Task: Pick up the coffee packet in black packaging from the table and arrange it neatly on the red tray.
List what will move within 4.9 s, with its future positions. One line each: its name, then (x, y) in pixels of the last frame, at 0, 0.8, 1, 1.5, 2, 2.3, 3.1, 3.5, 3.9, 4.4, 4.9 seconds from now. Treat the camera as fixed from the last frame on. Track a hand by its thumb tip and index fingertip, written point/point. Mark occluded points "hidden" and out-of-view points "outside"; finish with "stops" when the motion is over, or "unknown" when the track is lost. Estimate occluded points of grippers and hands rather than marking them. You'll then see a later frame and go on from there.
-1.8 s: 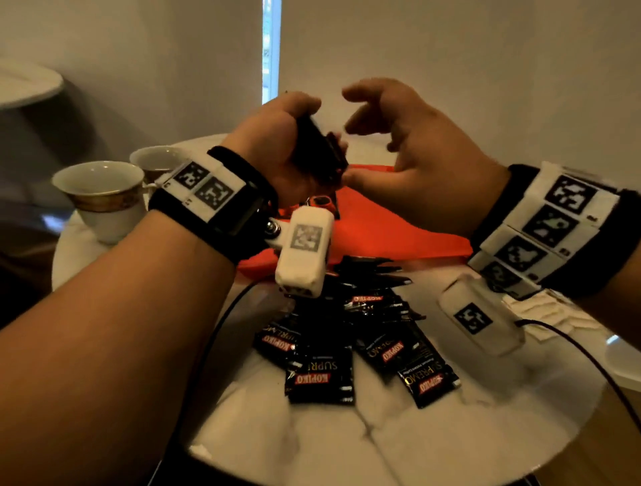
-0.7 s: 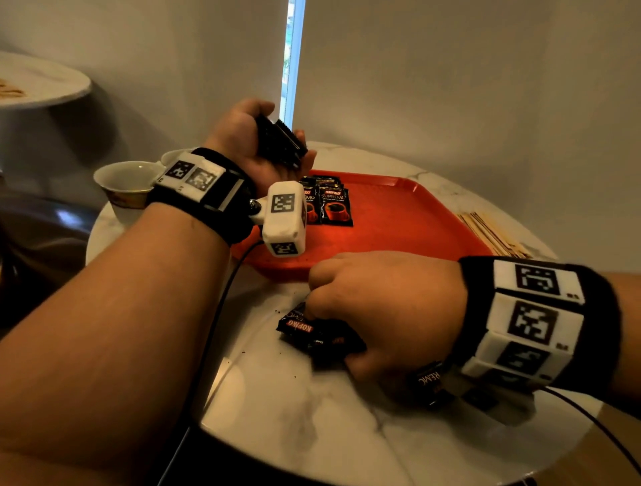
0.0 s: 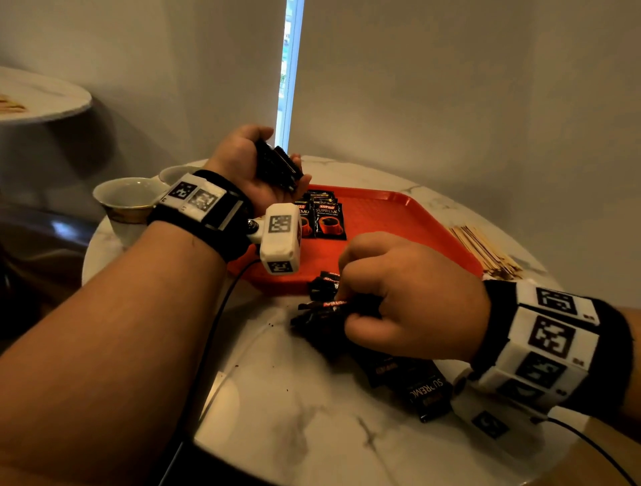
stack of black coffee packets: (278, 167) (286, 170) (303, 176) (316, 172) (322, 174) (303, 167) (306, 174) stops
black Kopiko coffee packet: (353, 306) (384, 186) (395, 140) (334, 168) hidden hidden hidden hidden hidden hidden hidden
black Kopiko coffee packet: (427, 391) (427, 391) (427, 391) (427, 391) (427, 391) (427, 391) (428, 381) (437, 378) (443, 355) (437, 343) (439, 342)
left hand: (276, 132)/(290, 151) (289, 131)/(299, 149) (311, 135)/(321, 152) (333, 128)/(347, 154) (331, 121)/(344, 148) (305, 116)/(311, 142) (309, 125)/(314, 149) (308, 126)/(312, 149) stops
right hand: (344, 320)/(345, 312) (413, 173)/(419, 180) (427, 134)/(425, 139) (334, 183)/(336, 169) (343, 213)/(352, 166) (461, 407)/(378, 328) (437, 392)/(396, 354) (449, 391)/(410, 363) (445, 377)/(448, 348) (450, 362)/(427, 319) (455, 362)/(435, 318)

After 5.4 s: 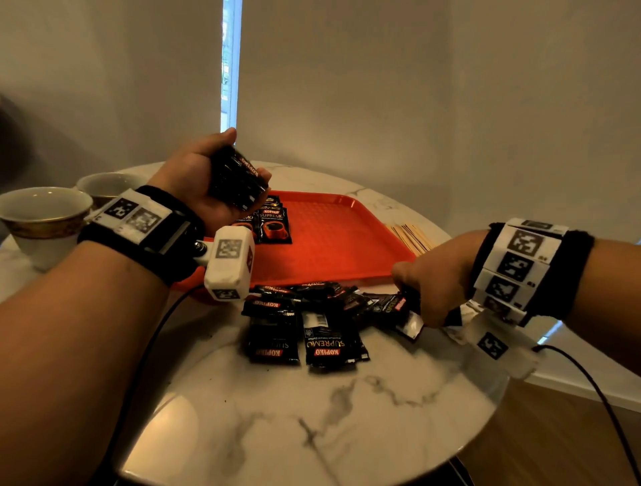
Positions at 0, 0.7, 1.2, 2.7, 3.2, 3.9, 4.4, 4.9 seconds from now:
stack of black coffee packets: (237, 179) (255, 189) (257, 179) (219, 162) (224, 166) (205, 158) (190, 151) (222, 174)
black Kopiko coffee packet: (410, 316) (346, 175) (279, 150) hidden hidden hidden hidden hidden
black Kopiko coffee packet: (376, 309) (376, 309) (376, 309) (376, 309) (383, 320) (376, 326) (370, 324) (370, 324)
left hand: (239, 131)/(245, 154) (268, 147)/(274, 158) (272, 147)/(292, 157) (218, 115)/(242, 134) (223, 119)/(247, 141) (199, 108)/(233, 132) (183, 101)/(221, 126) (227, 131)/(256, 151)
right hand: (433, 315)/(407, 293) (344, 195)/(347, 180) (272, 164)/(278, 171) (348, 309)/(337, 269) (370, 336)/(363, 299) (370, 325)/(317, 277) (309, 308)/(283, 277) (266, 156)/(272, 137)

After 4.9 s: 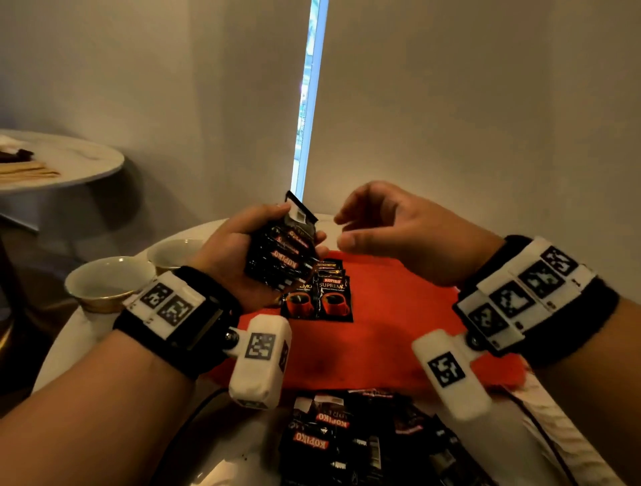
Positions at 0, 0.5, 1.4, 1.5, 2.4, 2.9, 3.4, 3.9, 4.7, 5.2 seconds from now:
stack of black coffee packets: (281, 253) (283, 248) (286, 265) (285, 264) (271, 269) (270, 271) (270, 271) (269, 270) (281, 267) (268, 266)
black Kopiko coffee packet: hidden hidden (304, 242) (308, 230) (305, 297) stops
black Kopiko coffee packet: hidden hidden hidden hidden hidden hidden hidden hidden (298, 247) (331, 236)
left hand: (290, 207)/(320, 227) (287, 199)/(309, 221) (283, 224)/(316, 239) (285, 220)/(313, 234) (287, 226)/(295, 252) (287, 230)/(295, 257) (288, 231)/(300, 260) (287, 228)/(295, 254) (286, 231)/(303, 236) (275, 230)/(287, 235)
right hand: (330, 245)/(339, 214) (300, 267)/(302, 228) (317, 254)/(305, 234) (322, 233)/(310, 230) (321, 275)/(319, 275) (321, 275)/(321, 274) (319, 268)/(321, 271) (317, 269)/(316, 279) (314, 276)/(300, 236) (343, 227)/(343, 223)

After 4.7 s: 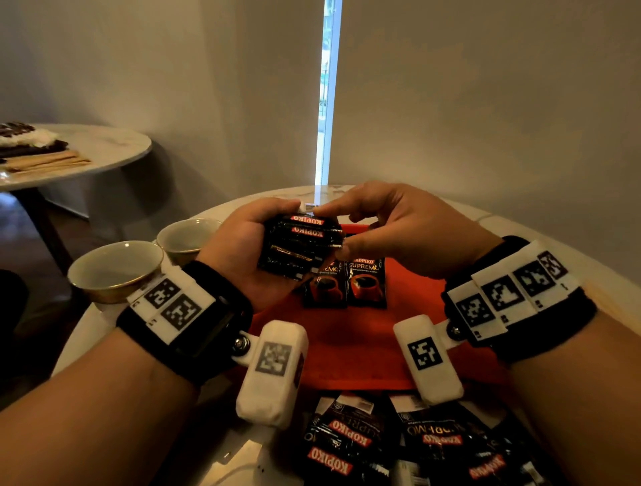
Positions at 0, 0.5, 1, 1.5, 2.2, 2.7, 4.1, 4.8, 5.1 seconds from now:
stack of black coffee packets: (298, 246) (285, 246) (284, 250) (288, 262) (290, 261) (306, 268) (279, 248) (279, 233) (294, 248)
black Kopiko coffee packet: (316, 221) (357, 207) (365, 279) (363, 293) (357, 319) (356, 287) stops
left hand: (302, 204)/(324, 208) (290, 203)/(306, 209) (296, 210)/(307, 219) (303, 221)/(312, 238) (303, 220)/(313, 238) (322, 224)/(340, 243) (294, 204)/(304, 224) (282, 193)/(294, 205) (300, 205)/(328, 217)
right hand: (336, 256)/(317, 208) (372, 195)/(372, 190) (381, 262)/(371, 252) (375, 262)/(372, 253) (358, 295)/(368, 294) (368, 284)/(376, 292) (346, 252)/(349, 263) (349, 246)/(341, 231) (325, 253)/(309, 213)

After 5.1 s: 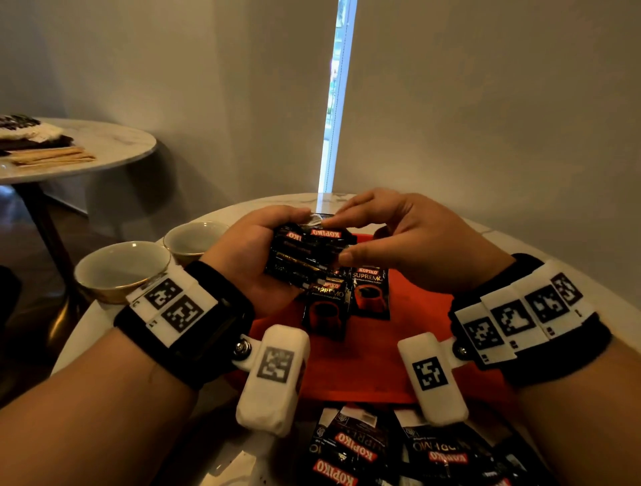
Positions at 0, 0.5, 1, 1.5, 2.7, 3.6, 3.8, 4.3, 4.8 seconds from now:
stack of black coffee packets: (303, 257) (291, 257) (285, 265) (291, 270) (287, 265) (294, 256) (301, 259) (289, 262) (298, 248)
black Kopiko coffee packet: (329, 236) (372, 268) (378, 300) (373, 300) (371, 313) (373, 308) stops
black Kopiko coffee packet: hidden hidden hidden hidden hidden hidden (313, 243) (336, 225) (350, 226)
left hand: (311, 214)/(339, 227) (304, 204)/(319, 238) (311, 220)/(319, 259) (313, 223)/(321, 261) (315, 216)/(333, 262) (303, 213)/(329, 232) (307, 217)/(335, 235) (308, 211)/(323, 226) (306, 222)/(344, 202)
right hand: (336, 263)/(322, 223) (385, 245)/(384, 245) (377, 272)/(386, 274) (372, 265)/(382, 269) (349, 263)/(353, 279) (350, 262)/(326, 217) (339, 270)/(316, 233) (351, 216)/(347, 214) (361, 211)/(371, 206)

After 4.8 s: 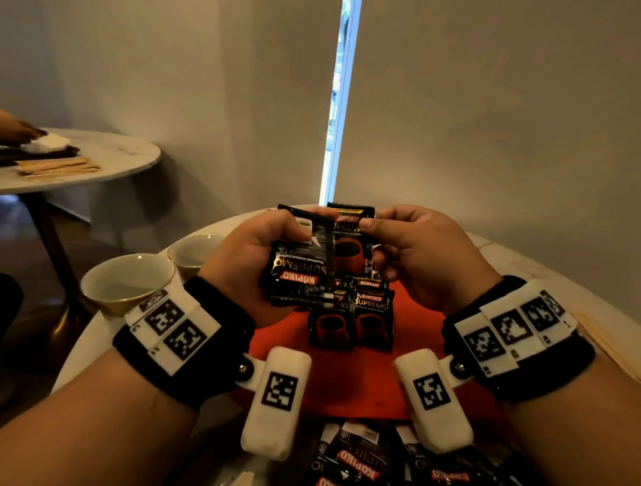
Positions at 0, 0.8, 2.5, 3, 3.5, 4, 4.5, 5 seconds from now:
stack of black coffee packets: (301, 263) (328, 255) (420, 269) (420, 268) (420, 268) (411, 244) (396, 252) (413, 228)
black Kopiko coffee packet: (352, 240) (323, 204) (303, 300) (311, 299) (319, 299) stops
black Kopiko coffee packet: hidden hidden hidden hidden hidden hidden (375, 234) (351, 201)
left hand: (309, 237)/(347, 218) (327, 219)/(350, 205) (284, 273)/(276, 268) unknown
right hand: (362, 225)/(372, 221) (336, 250)/(332, 238) (422, 264)/(411, 266) (422, 264)/(410, 267) (423, 264)/(410, 266) (410, 234)/(397, 240) (382, 233)/(357, 237) (409, 227)/(394, 211)

